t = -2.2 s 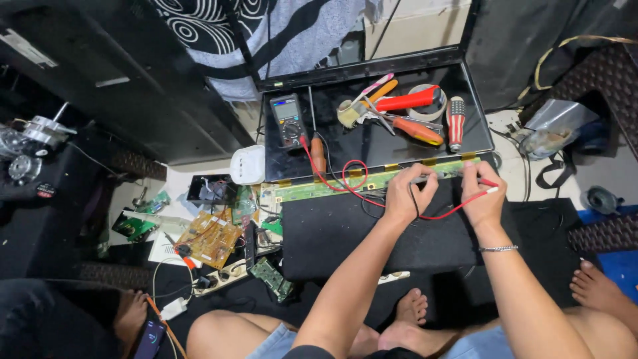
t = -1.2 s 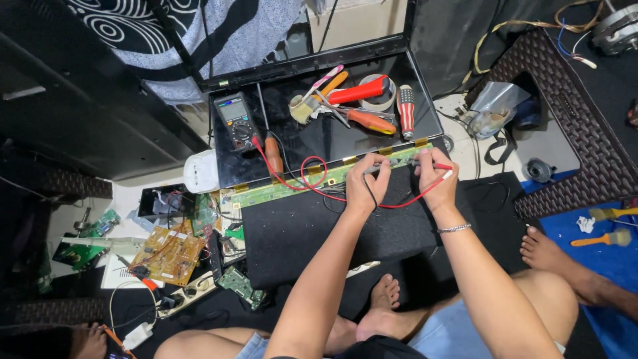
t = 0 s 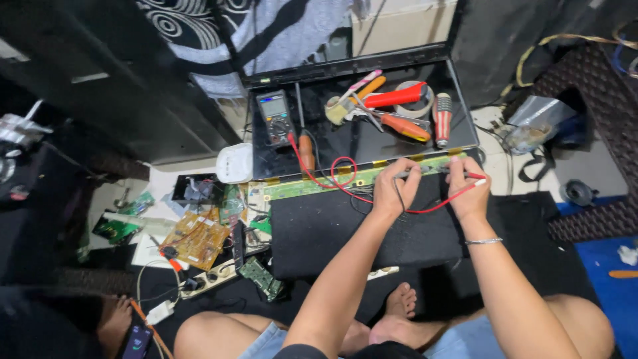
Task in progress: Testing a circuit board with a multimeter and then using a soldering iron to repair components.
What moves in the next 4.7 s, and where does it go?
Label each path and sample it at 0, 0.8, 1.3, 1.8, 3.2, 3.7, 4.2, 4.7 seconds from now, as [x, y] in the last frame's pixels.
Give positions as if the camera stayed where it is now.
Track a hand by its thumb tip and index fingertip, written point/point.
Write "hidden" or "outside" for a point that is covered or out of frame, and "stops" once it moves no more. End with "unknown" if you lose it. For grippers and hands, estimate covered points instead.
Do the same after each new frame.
right hand: [455, 160]/[446, 167] [450, 168]/[449, 165] stops

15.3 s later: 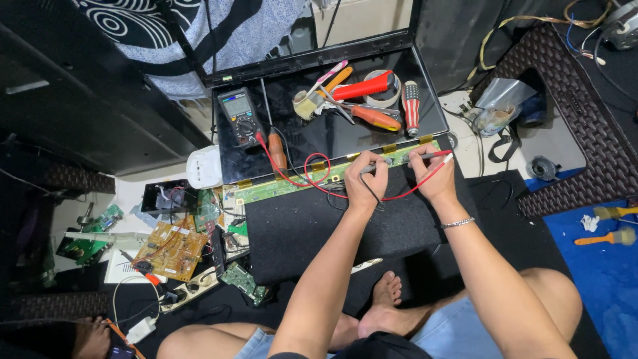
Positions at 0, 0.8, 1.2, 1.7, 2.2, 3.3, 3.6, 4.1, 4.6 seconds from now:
black multimeter probe: [371, 169] [371, 170] [373, 169] [369, 171] [367, 162] [388, 232] [392, 242] [387, 226] [385, 211]
red multimeter probe: [428, 156] [426, 155] [422, 157] [409, 164] [410, 164] [396, 184] stops
orange soldering iron: hidden hidden hidden hidden [480, 159] [471, 175] [479, 173] [530, 157] [473, 160]
left hand: [378, 159]/[382, 162] [378, 160]/[382, 167] [382, 161]/[383, 166] [379, 163]/[380, 168] [376, 148]/[379, 146] [371, 271]/[379, 235] [376, 278]/[386, 241] [373, 253]/[378, 224] [387, 183]/[383, 161]
right hand: [411, 155]/[408, 158] [409, 156]/[407, 157] [407, 157]/[404, 158] [398, 158]/[398, 162] [394, 170]/[404, 163] [471, 201]/[467, 192] [479, 193]/[472, 188] [544, 197]/[519, 165] [457, 175]/[455, 168]

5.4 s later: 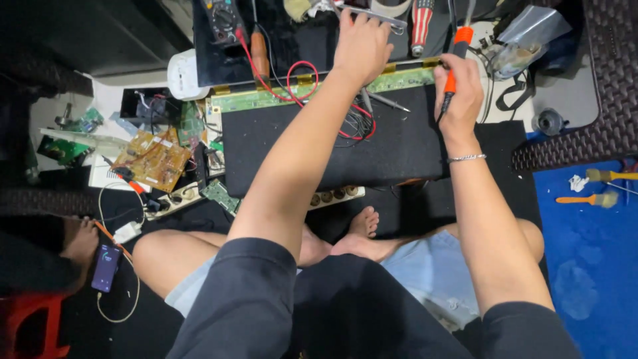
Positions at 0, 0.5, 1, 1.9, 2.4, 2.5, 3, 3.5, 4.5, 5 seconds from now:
orange soldering iron: [462, 45] [444, 54] [448, 54] [444, 53] [437, 54] [447, 48] [398, 68] [439, 52] [528, 28] [479, 66]
orange and yellow screwdriver: [381, 85] [381, 85] [357, 58] [316, 13] [344, 53] stops
metal tweezers: [374, 14] [356, 28] [363, 41] [379, 51] [372, 51] stops
left hand: [388, 43]/[381, 27] [380, 45]/[379, 46] [370, 65]/[368, 64] [370, 42]/[369, 39] [357, 70]/[355, 67] [363, 82]/[358, 78] [390, 113]/[382, 95] [363, 95]/[367, 95] [393, 93]/[381, 88] [466, 91]/[470, 98]
right hand: [438, 69]/[441, 58] [424, 80]/[428, 67] [425, 77]/[427, 64] [421, 79]/[424, 66] [413, 85]/[418, 68] [416, 83]/[424, 65] [390, 98]/[383, 88] [427, 79]/[424, 74] [514, 77]/[517, 40] [474, 110]/[476, 75]

